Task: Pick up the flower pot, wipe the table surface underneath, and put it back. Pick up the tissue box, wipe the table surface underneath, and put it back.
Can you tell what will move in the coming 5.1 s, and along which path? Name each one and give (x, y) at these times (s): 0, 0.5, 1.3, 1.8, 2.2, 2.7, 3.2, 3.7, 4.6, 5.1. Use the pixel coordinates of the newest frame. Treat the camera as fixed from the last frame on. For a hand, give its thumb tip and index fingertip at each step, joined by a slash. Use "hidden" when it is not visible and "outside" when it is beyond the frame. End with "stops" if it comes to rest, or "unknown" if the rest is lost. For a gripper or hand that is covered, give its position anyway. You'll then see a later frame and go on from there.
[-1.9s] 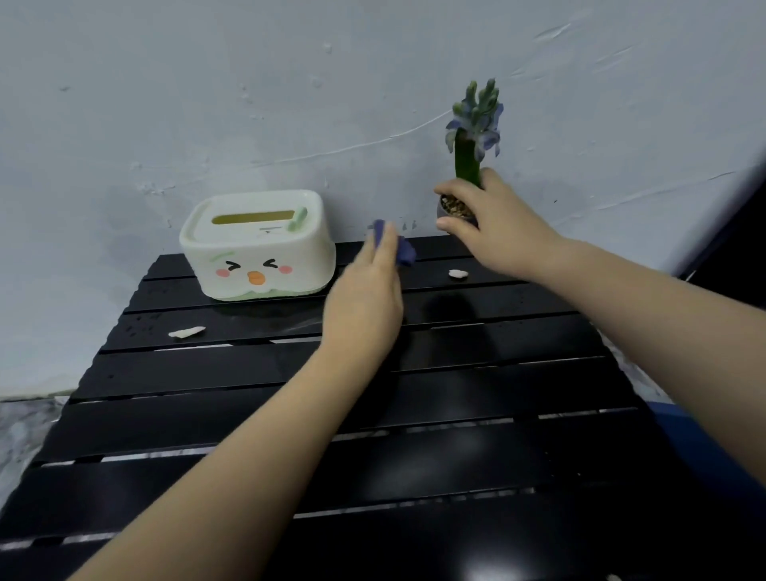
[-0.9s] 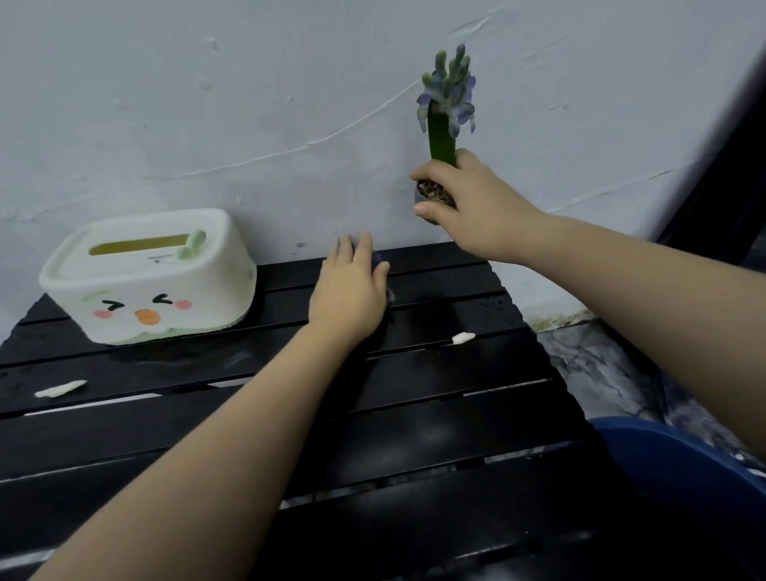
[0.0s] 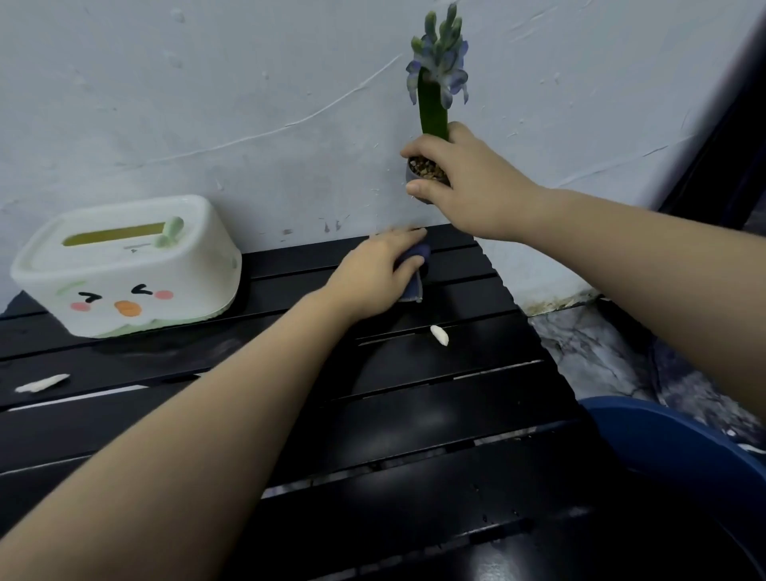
small gray flower pot with purple flower: (427, 176) (397, 234) (379, 248) (382, 242) stops
white tissue box with cartoon face: (127, 266) (127, 266) (127, 266) (127, 266) (127, 266) (127, 266) (127, 266) (127, 266) (68, 195) (75, 168)
blue cleaning cloth: (414, 271) (488, 523) (442, 504) (364, 330) (433, 303) (492, 320) (442, 414) outside (171, 374) (245, 323)
short white paper scrap: (439, 334) (452, 396) (473, 498) stops
long white paper scrap: (42, 383) (42, 383) (42, 383) (42, 383) (42, 383) (42, 383) (42, 383) (103, 394) (214, 412) (227, 422)
left hand: (418, 253)/(424, 233) (510, 467)/(539, 440) (459, 452)/(489, 416) (356, 321)/(362, 287) (429, 288)/(426, 250) (484, 310)/(502, 287) (457, 379)/(483, 370) outside (149, 366)/(171, 334) (54, 307)/(34, 293)
right hand: (409, 183)/(405, 156) (379, 243)/(374, 218) (360, 258)/(346, 226) (476, 351)/(471, 316) (499, 366)/(498, 331) (514, 375)/(507, 342) (524, 373)/(507, 359) (180, 294)/(204, 218) (52, 247)/(116, 139) (60, 214)/(120, 100)

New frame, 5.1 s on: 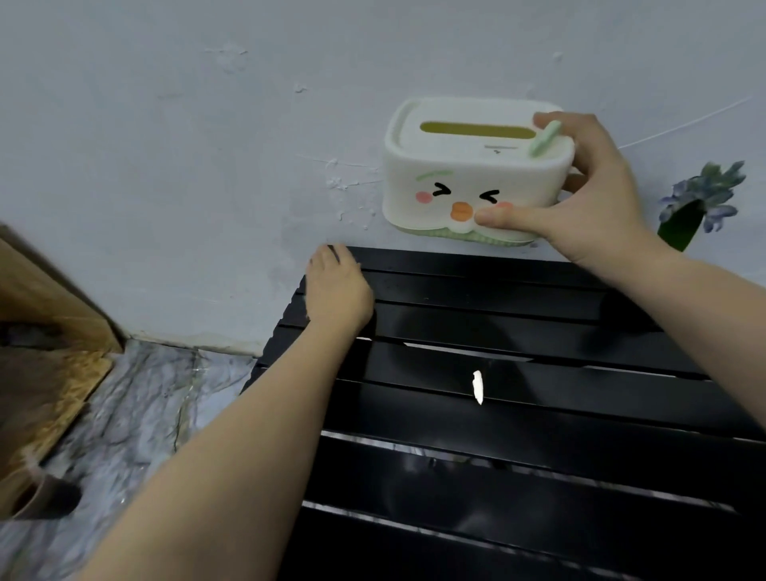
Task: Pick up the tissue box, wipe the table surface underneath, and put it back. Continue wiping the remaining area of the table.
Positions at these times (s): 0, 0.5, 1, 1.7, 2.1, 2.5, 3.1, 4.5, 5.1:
white tissue box with cartoon face: (476, 171) (475, 172) (473, 166) (450, 232) (428, 255) stops
blue cleaning cloth: (522, 319) (564, 298) (463, 299) (327, 301) (390, 330) (485, 386) (655, 559) outside outside
long white paper scrap: (478, 387) (478, 387) (478, 387) (478, 387) (478, 387) (478, 387) (656, 544) outside outside
left hand: (349, 265)/(334, 251) (549, 286)/(555, 272) (372, 266)/(369, 260) (318, 300)/(325, 286) (377, 332)/(385, 321) (480, 379)/(490, 353) (634, 555)/(654, 515) outside outside
right hand: (483, 206)/(533, 124) (481, 212)/(535, 124) (488, 205)/(540, 117) (453, 269)/(498, 193) (431, 296)/(473, 218) (535, 333)/(544, 303) (620, 395)/(600, 375) outside outside

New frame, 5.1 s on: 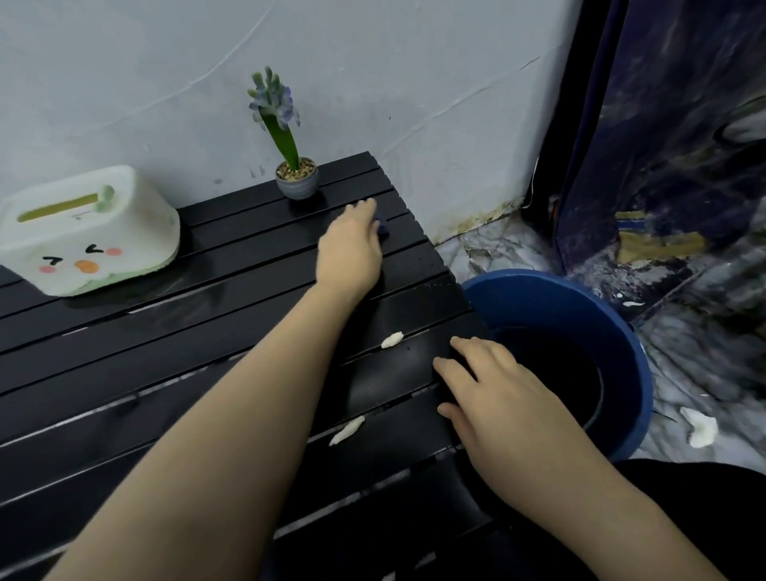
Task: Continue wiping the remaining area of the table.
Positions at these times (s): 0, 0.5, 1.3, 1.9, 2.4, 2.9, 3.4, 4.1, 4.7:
blue cleaning cloth: (381, 229) (348, 220) (378, 256) (381, 276) (280, 509) (501, 384) (290, 366) (480, 294) outside
long white paper scrap: (347, 430) (347, 430) (347, 430) (347, 430) (347, 430) (504, 337) hidden hidden hidden
left hand: (369, 221)/(372, 215) (338, 222)/(345, 198) (378, 244)/(391, 226) (393, 254)/(407, 235) (277, 524)/(311, 470) (483, 379)/(507, 353) (279, 375)/(297, 336) (479, 288)/(489, 267) outside
right hand: (455, 423)/(452, 385) (456, 419)/(452, 380) (459, 432)/(453, 391) (450, 412)/(445, 363) (474, 455)/(473, 407) (484, 467)/(504, 446) (484, 470)/(503, 444) (484, 466)/(500, 436) (520, 444)/(506, 428)

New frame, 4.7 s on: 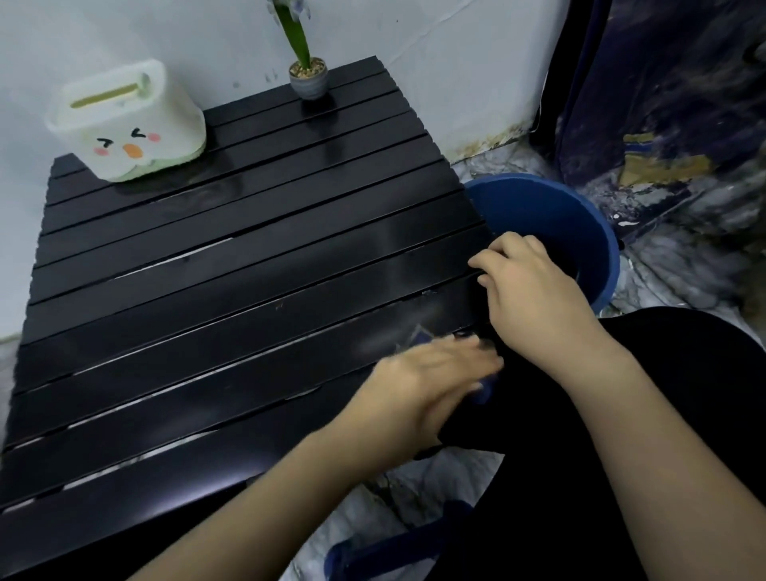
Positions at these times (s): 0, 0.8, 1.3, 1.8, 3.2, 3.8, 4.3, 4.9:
blue cleaning cloth: (461, 369) (500, 408) (457, 342) (443, 346) (87, 437) (123, 449) (94, 460) (80, 439)
left hand: (466, 376)/(490, 353) (478, 398)/(500, 371) (468, 360)/(493, 332) (459, 360)/(480, 331) outside (2, 435)/(1, 439) (110, 435)/(58, 397) (88, 322)/(82, 296)
right hand: (489, 274)/(480, 267) (500, 273)/(475, 257) (504, 274)/(473, 255) (504, 260)/(473, 256) (205, 394)/(209, 375) (207, 389)/(212, 372) (205, 392)/(209, 371) (165, 330)/(159, 294)

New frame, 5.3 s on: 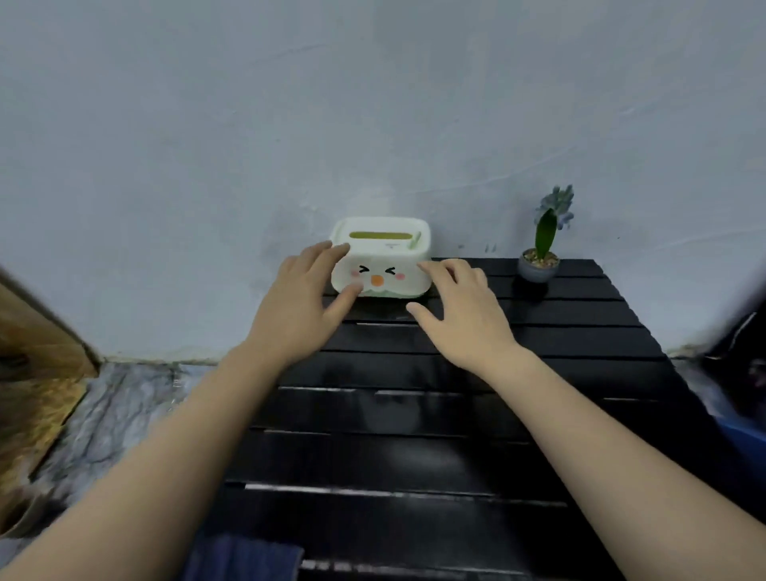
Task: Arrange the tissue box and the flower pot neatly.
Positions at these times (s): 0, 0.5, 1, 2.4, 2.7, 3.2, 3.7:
small gray flower pot with purple flower: (539, 266) (539, 266) (539, 266) (539, 266) (539, 266) (526, 272) (510, 351)
white tissue box with cartoon face: (382, 256) (380, 254) (383, 278) (369, 346) stops
left hand: (357, 284)/(346, 245) (361, 289)/(343, 231) (351, 326)/(335, 256) (522, 339)/(537, 310) (549, 379)/(551, 336) (545, 403)/(534, 361) (461, 478)/(467, 464)
right hand: (412, 302)/(423, 263) (398, 277)/(418, 227) (407, 312)/(434, 255) (533, 298)/(538, 264) (516, 287)/(524, 252) (515, 284)/(513, 260) (495, 373)/(483, 332)

